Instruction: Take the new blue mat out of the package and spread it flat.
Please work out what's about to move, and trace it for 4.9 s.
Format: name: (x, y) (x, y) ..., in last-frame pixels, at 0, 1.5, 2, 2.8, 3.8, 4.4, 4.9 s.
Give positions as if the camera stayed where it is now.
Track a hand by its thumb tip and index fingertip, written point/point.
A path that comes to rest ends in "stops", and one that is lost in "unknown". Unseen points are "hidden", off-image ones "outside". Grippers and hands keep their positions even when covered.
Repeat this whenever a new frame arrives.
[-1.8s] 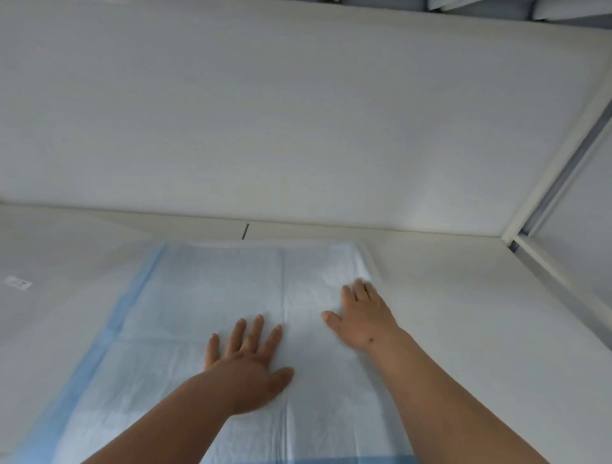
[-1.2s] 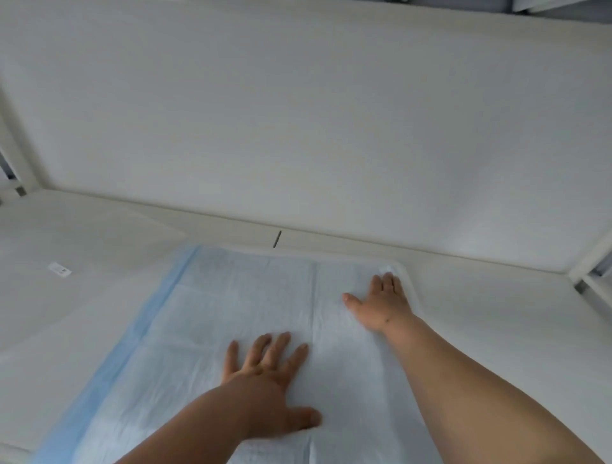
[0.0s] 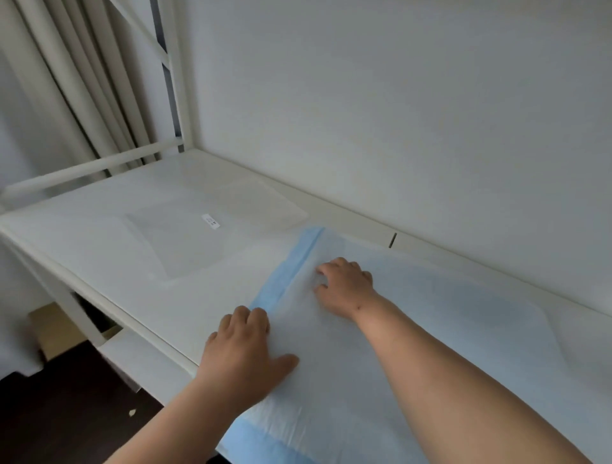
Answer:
light blue mat: (387, 349) (401, 336) (391, 334) (390, 329) (426, 333) (405, 337) (401, 338)
left hand: (300, 350)/(269, 327) (325, 331)/(298, 315) (304, 330)/(294, 338) (296, 332)/(289, 341) (338, 347)/(320, 366) (302, 341)/(295, 378) (285, 337)/(273, 366)
right hand: (319, 283)/(320, 270) (346, 256)/(346, 243) (336, 248)/(342, 241) (344, 241)/(347, 243) (391, 221)/(392, 217) (349, 253)/(346, 245) (323, 269)/(329, 245)

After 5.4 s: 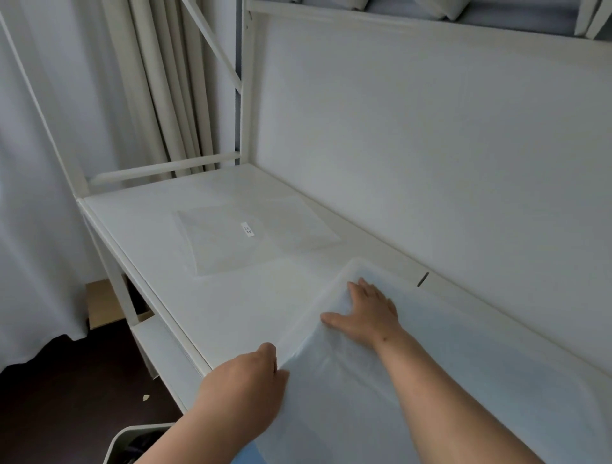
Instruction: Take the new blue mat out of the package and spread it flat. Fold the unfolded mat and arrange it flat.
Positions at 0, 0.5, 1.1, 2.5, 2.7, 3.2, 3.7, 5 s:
light blue mat: (406, 378) (430, 401) (418, 415) (423, 449) (424, 452) (423, 450) (423, 447) (455, 379)
left hand: (285, 356)/(269, 364) (328, 368)/(332, 340) (329, 358)/(341, 322) (285, 361)/(277, 363) (288, 363)/(275, 374) (288, 363)/(274, 378) (292, 360)/(290, 371) (320, 301)/(318, 301)
right hand: (324, 313)/(350, 280) (385, 339)/(410, 315) (487, 428)/(548, 432) outside outside outside outside outside

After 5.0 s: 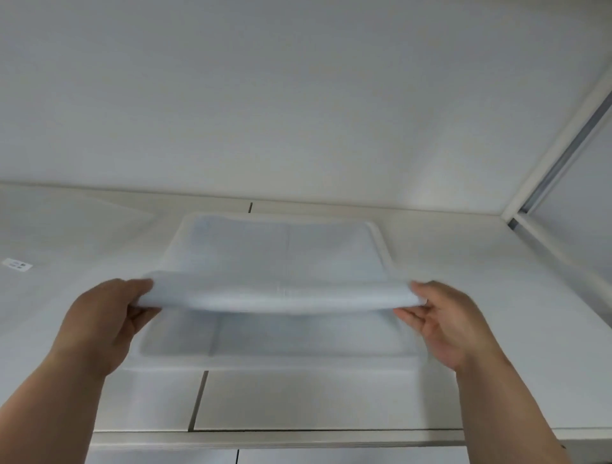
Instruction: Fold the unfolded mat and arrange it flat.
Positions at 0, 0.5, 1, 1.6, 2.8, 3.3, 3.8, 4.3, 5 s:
light blue mat: (282, 268) (283, 282) (284, 284) (280, 282) (279, 277) (277, 277) (280, 278) (280, 298) (280, 295)
translucent white plastic tray: (279, 287) (279, 287) (279, 287) (279, 287) (279, 287) (279, 287) (276, 283) (274, 305) (270, 300)
left hand: (149, 284)/(146, 284) (155, 310)/(150, 303) (215, 325)/(196, 286) (243, 334)/(223, 289) (286, 342)/(283, 335) (235, 335)/(227, 340) (254, 335)/(232, 292) (270, 354)/(241, 306) (311, 323)/(299, 287)
right hand: (409, 285)/(409, 286) (403, 323)/(412, 314) (362, 337)/(387, 301) (333, 334)/(354, 298) (286, 349)/(286, 343) (347, 333)/(356, 348) (343, 336)/(364, 304) (333, 335)/(352, 315) (312, 330)/(321, 289)

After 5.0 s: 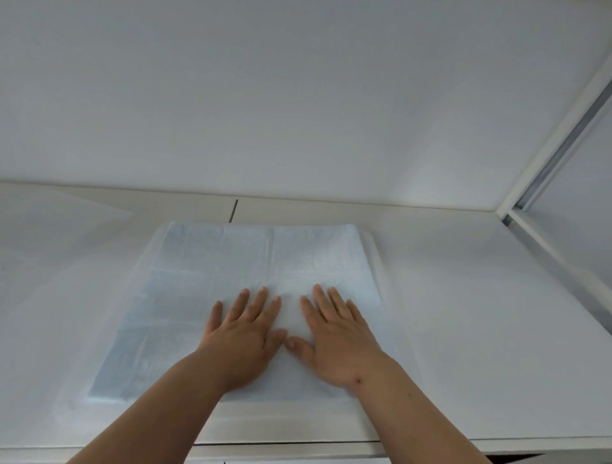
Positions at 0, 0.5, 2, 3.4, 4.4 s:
left hand: (289, 329)/(280, 289) (302, 316)/(307, 283) (319, 286)/(340, 261) (322, 282)/(329, 261) (256, 274)/(223, 243)
right hand: (289, 336)/(304, 290) (315, 309)/(324, 279) (359, 237)/(357, 239) (324, 247)/(325, 247) (309, 257)/(347, 237)

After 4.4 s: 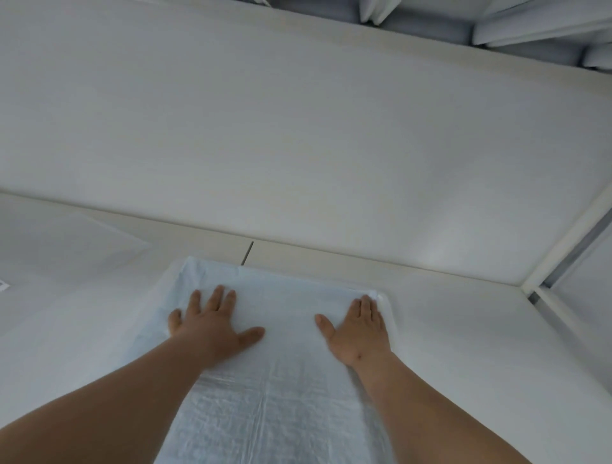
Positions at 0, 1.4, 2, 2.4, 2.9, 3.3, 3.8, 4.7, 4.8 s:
light blue mat: (263, 354) (268, 351) (267, 354) (273, 348) (266, 352) (263, 355) (263, 363) (264, 373) (262, 375)
left hand: (262, 327)/(232, 287) (211, 320)/(196, 269) (175, 302)/(185, 289) (172, 308)/(187, 285) (129, 382)/(170, 302) (126, 388)/(168, 307) (113, 410)/(140, 328) (83, 425)/(69, 437) (86, 422)/(76, 430)
right hand: (318, 314)/(361, 296) (217, 307)/(249, 280) (217, 309)/(260, 280) (195, 309)/(207, 286) (164, 326)/(208, 286) (136, 366)/(163, 314) (94, 419)/(157, 331) (133, 378)/(159, 340) (134, 374)/(160, 339)

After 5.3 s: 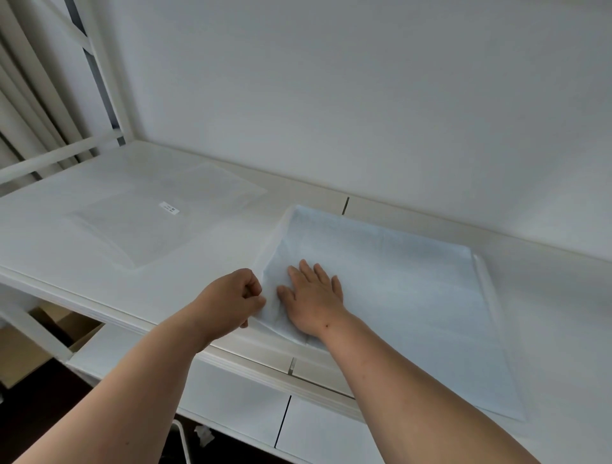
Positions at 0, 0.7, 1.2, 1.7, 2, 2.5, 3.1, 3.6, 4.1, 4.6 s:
left hand: (261, 298)/(257, 297) (259, 297)/(251, 276) (247, 299)/(258, 285) (251, 306)/(261, 309) (253, 309)/(260, 313) (254, 314)/(255, 312) (250, 312)/(260, 306) (255, 320)/(246, 319) (260, 299)/(253, 314) (249, 306)/(236, 308)
right hand: (282, 284)/(292, 264) (273, 297)/(288, 267) (270, 306)/(277, 274) (282, 287)/(284, 265) (285, 284)/(288, 262) (283, 287)/(286, 265) (283, 287)/(292, 263) (280, 292)/(290, 266) (279, 291)/(291, 266) (274, 298)/(294, 263)

